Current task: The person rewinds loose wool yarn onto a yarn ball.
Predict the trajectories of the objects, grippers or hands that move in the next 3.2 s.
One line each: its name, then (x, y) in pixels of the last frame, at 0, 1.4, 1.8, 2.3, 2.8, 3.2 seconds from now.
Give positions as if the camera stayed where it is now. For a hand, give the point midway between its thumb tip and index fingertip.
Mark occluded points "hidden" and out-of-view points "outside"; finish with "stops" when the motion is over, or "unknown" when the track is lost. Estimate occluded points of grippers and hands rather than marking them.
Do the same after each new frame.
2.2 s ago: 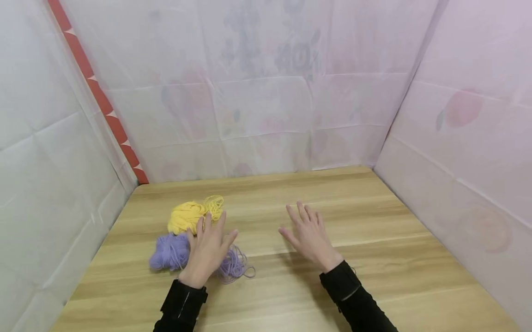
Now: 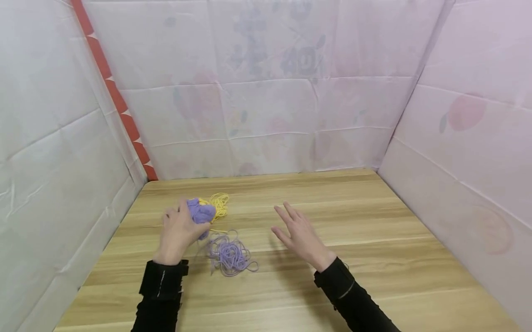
purple yarn ball: (198, 216) (261, 201) (264, 201) (253, 188) (249, 190) (255, 196)
left hand: (201, 215) (267, 196) (269, 191) (258, 182) (254, 185) (262, 190)
right hand: (282, 220) (278, 195) (281, 189) (273, 200) (287, 199) (290, 188)

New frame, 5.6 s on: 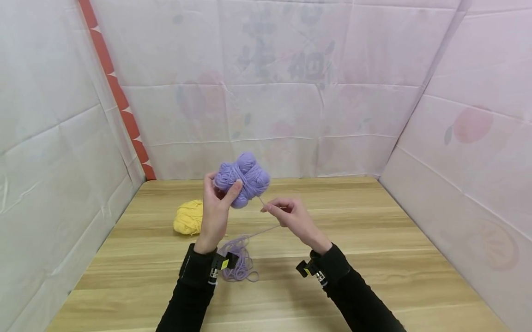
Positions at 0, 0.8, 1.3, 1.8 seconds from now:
purple yarn ball: hidden (249, 187) (264, 201) (267, 205)

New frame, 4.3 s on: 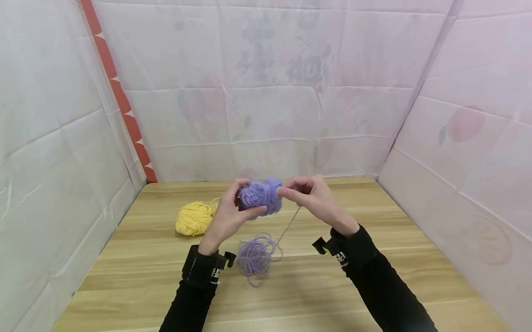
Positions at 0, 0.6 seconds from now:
purple yarn ball: (260, 197) (267, 209)

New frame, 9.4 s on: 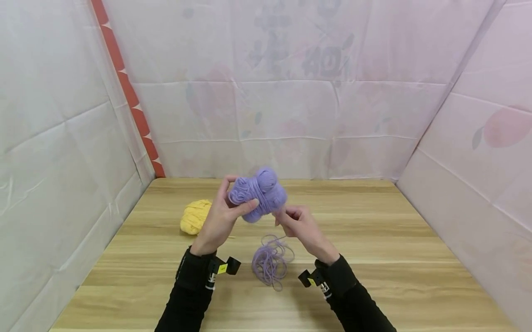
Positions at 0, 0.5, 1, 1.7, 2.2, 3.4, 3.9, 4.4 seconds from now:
purple yarn ball: hidden (246, 183) (251, 188) (266, 201) (275, 217) (275, 225) (271, 213) (262, 194)

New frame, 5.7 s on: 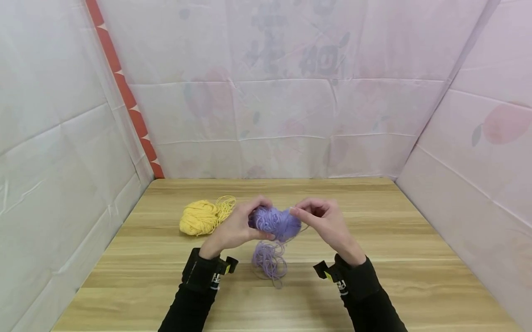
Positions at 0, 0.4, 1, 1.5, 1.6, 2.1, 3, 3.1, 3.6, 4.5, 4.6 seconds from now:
purple yarn ball: (276, 223) (278, 232) (274, 226) (268, 209) (265, 205) (255, 191) (269, 210) (272, 215) (280, 233) (266, 204) (261, 197)
left hand: (282, 228) (281, 234) (277, 225) (268, 209) (265, 204) (255, 192) (277, 216) (280, 221) (284, 235) (266, 203) (261, 197)
right hand: (301, 215) (297, 216) (292, 217) (295, 221) (294, 222) (285, 225) (299, 217) (300, 216) (299, 217) (292, 224) (289, 222)

